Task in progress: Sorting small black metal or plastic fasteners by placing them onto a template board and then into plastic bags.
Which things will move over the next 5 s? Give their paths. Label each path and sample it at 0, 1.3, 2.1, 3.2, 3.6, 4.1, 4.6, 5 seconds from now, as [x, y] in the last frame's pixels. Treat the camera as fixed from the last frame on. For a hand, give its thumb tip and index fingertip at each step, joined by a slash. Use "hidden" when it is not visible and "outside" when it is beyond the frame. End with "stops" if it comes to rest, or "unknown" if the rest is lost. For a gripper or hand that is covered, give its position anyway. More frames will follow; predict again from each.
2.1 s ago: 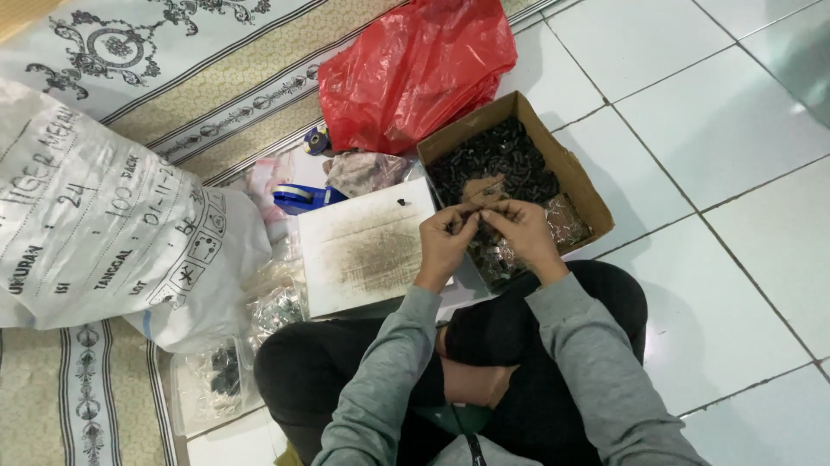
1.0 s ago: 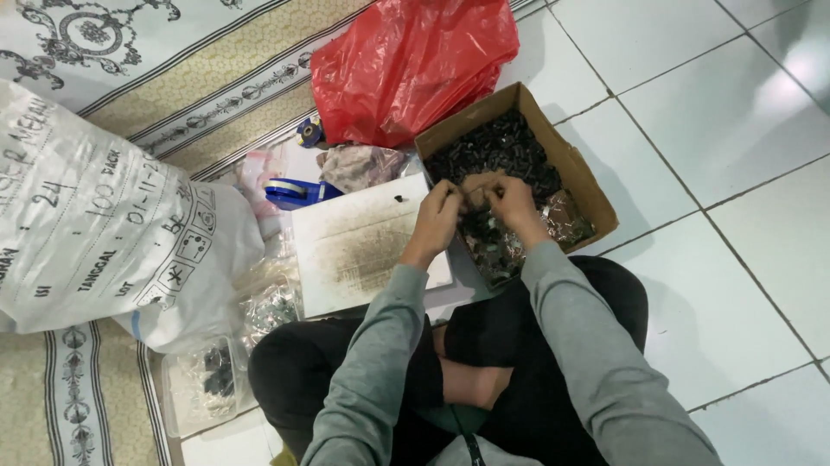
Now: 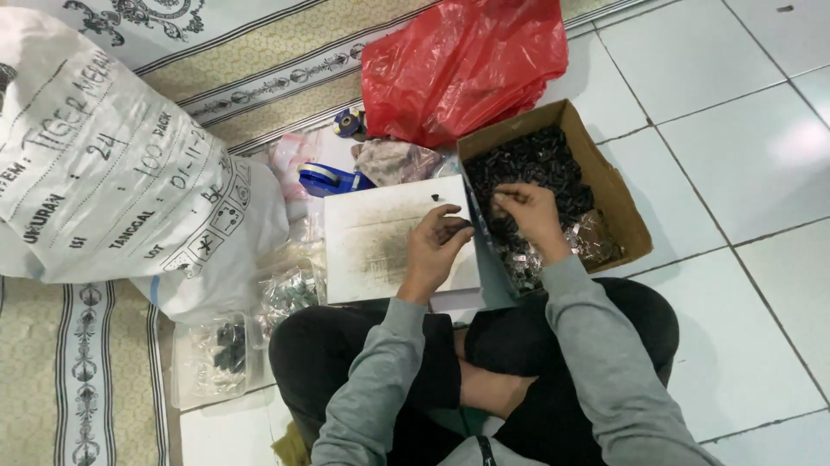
small black fastener: [463, 224] [461, 232] [439, 226] [426, 197] stops
left hand: [471, 231]/[461, 210] [459, 238]/[457, 231] [439, 231]/[437, 224] [364, 243]/[360, 230] [365, 244]/[362, 233] [364, 244]/[361, 233] [370, 239]/[367, 227] [492, 223]/[493, 212]
right hand: [495, 199]/[496, 190] [468, 235]/[466, 233] [445, 234]/[440, 223] [426, 199]/[426, 195] [429, 200]/[427, 195] [426, 202]/[423, 194] [500, 162]/[497, 150] [505, 196]/[499, 181]

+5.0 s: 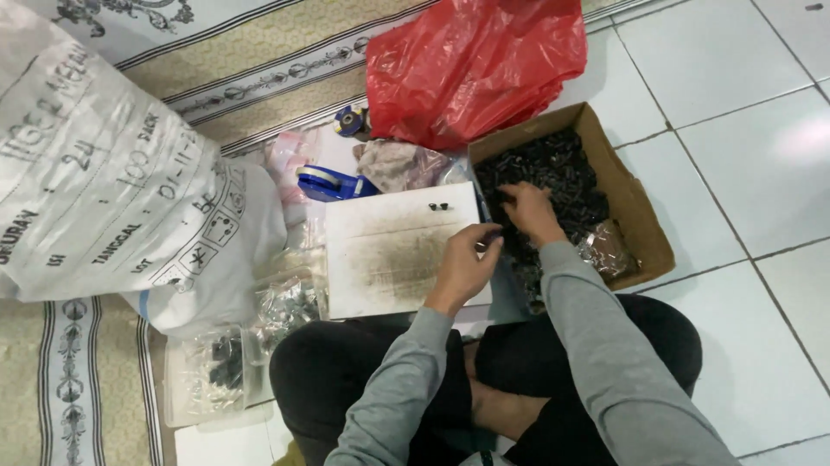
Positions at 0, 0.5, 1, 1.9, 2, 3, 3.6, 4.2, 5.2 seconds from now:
small black fastener: hidden hidden [501, 188] [467, 244] [466, 243] [466, 244] [486, 237] [484, 247] [479, 244]
left hand: [499, 239]/[499, 227] [495, 235]/[493, 224] [513, 218]/[505, 190] [481, 237]/[485, 231] [475, 239]/[478, 232] [475, 248]/[471, 236] [480, 247]/[485, 231] [480, 253]/[482, 242] [475, 249]/[478, 240]
right hand: [507, 206]/[501, 189] [501, 202]/[500, 196] [510, 188]/[508, 177] [522, 212]/[525, 210] [523, 211]/[524, 210] [523, 220]/[526, 226] [493, 239]/[495, 230] [491, 245]/[488, 244] [487, 250]/[484, 245]

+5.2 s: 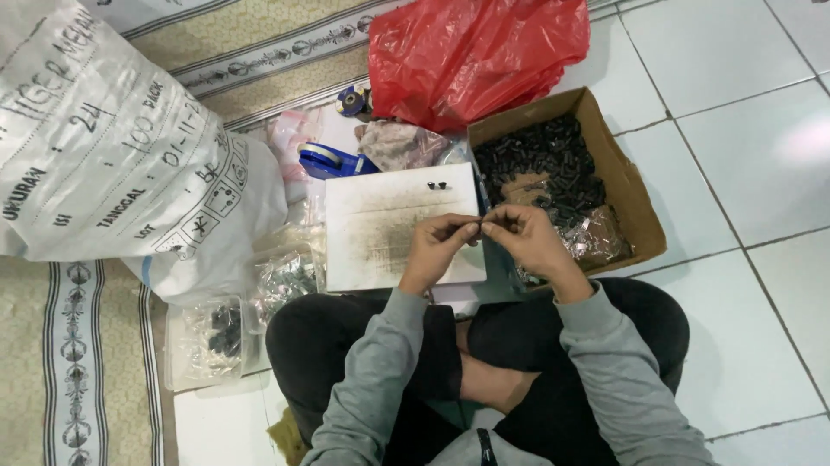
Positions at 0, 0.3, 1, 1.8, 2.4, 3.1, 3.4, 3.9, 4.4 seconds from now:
small black fastener: [480, 224] [474, 220] [417, 189] [420, 186] [409, 175] [422, 189] [424, 190] [419, 191] [404, 171]
left hand: [475, 228]/[479, 220] [461, 217]/[469, 217] [374, 224]/[373, 216] [384, 224]/[381, 214] [405, 185]/[408, 176] [417, 198]/[417, 187] [422, 197]/[422, 186] [416, 195]/[416, 185] [383, 182]/[385, 168]
right hand: [488, 229]/[485, 225] [489, 226]/[484, 213] [419, 190]/[419, 184] [421, 190]/[420, 185] [414, 176]/[413, 176] [429, 196]/[431, 189] [427, 193]/[428, 189] [423, 197]/[423, 191] [412, 175]/[407, 165]

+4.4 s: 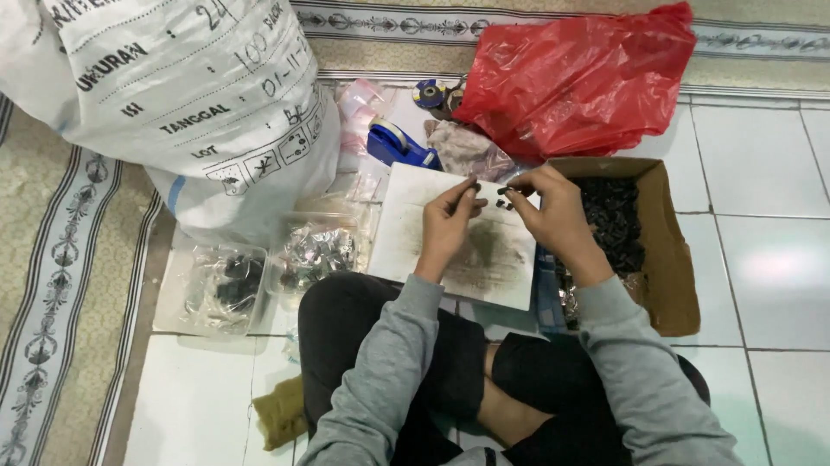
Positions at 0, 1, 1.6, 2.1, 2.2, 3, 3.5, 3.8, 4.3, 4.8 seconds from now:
small black fastener: [502, 190] [501, 199] [508, 202] [506, 201] [504, 201] [487, 182] [481, 195] [481, 196] [486, 202] [490, 198]
left hand: [472, 194]/[475, 180] [493, 201]/[493, 194] [503, 209]/[504, 202] [497, 201]/[500, 195] [495, 200]/[499, 194] [473, 186]/[469, 171] [454, 186]/[452, 174] [452, 187]/[452, 175] [452, 190]/[452, 178] [533, 225]/[537, 216]
right hand: [509, 196]/[509, 185] [510, 199]/[511, 193] [514, 208]/[509, 208] [516, 213]/[510, 201] [512, 210]/[509, 198] [496, 188]/[493, 177] [484, 203]/[478, 190] [485, 203]/[481, 191] [489, 207]/[484, 185] [580, 232]/[584, 224]

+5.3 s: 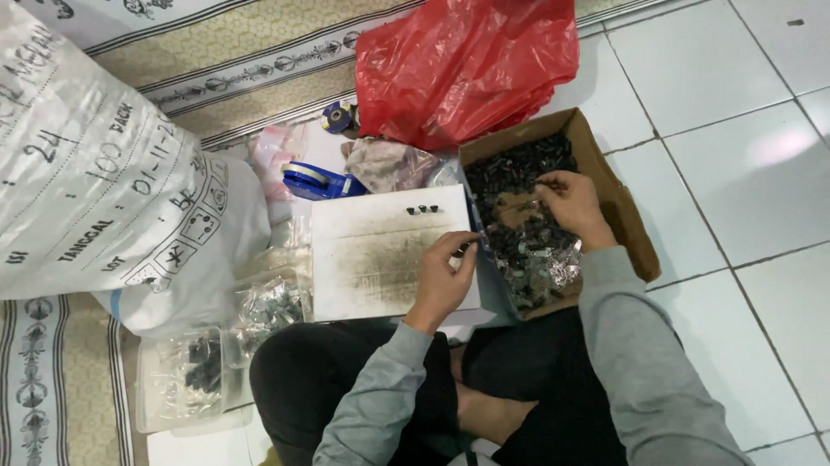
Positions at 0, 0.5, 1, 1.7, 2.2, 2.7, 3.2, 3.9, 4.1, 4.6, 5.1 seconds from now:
small black fastener: hidden hidden [469, 244] [475, 236] [487, 245] [480, 243] [477, 240] [400, 216] [393, 207] [397, 209] [401, 210]
left hand: [473, 244]/[480, 237] [486, 248]/[488, 230] [478, 248]/[476, 232] [476, 244]/[476, 230] [483, 251]/[482, 240] [476, 248]/[476, 238] [474, 246]/[474, 237] [374, 240]/[359, 217] [364, 248]/[355, 231] [361, 244]/[356, 228] [366, 240]/[360, 226]
right hand: [540, 192]/[539, 183] [512, 216]/[513, 214] [501, 188]/[506, 188] [507, 232]/[505, 228] [490, 248]/[491, 242] [486, 249]/[480, 249] [479, 245]/[476, 241] [414, 220]/[411, 214] [397, 210]/[400, 203] [408, 214]/[406, 206] [432, 188]/[434, 168]

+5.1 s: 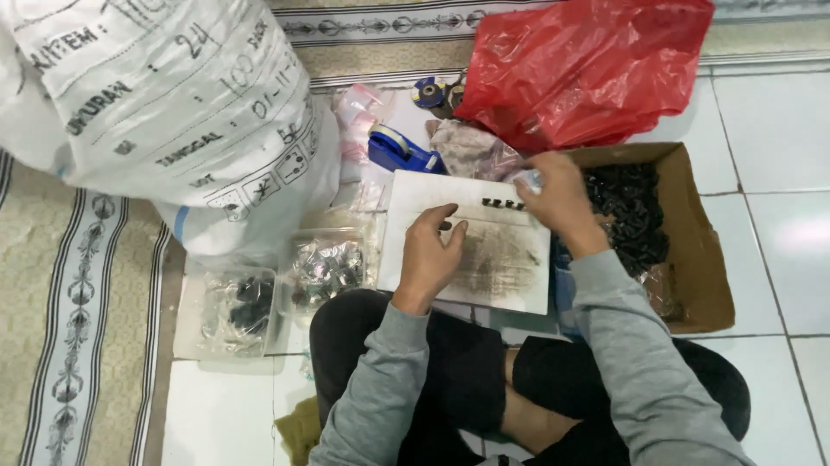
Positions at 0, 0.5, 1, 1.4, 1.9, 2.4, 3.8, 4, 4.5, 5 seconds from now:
small black fastener: hidden hidden [577, 263] [546, 254] [544, 245] [551, 254] [557, 265] [553, 264] [517, 234] [461, 191]
left hand: [463, 223]/[454, 207] [482, 226]/[474, 211] [571, 266]/[588, 255] [548, 255]/[553, 254] [538, 246]/[542, 237] [544, 262]/[545, 250] [552, 268]/[558, 261] [547, 263]/[550, 258] [509, 236]/[515, 227] [423, 203]/[425, 189]
right hand: [518, 187]/[525, 167] [583, 206]/[588, 201] [570, 276]/[566, 274] [596, 217]/[591, 207] [601, 209]/[601, 206] [561, 258]/[563, 248] [558, 271]/[554, 265] [554, 272]/[551, 266] [522, 242]/[522, 233] [465, 198]/[466, 194]

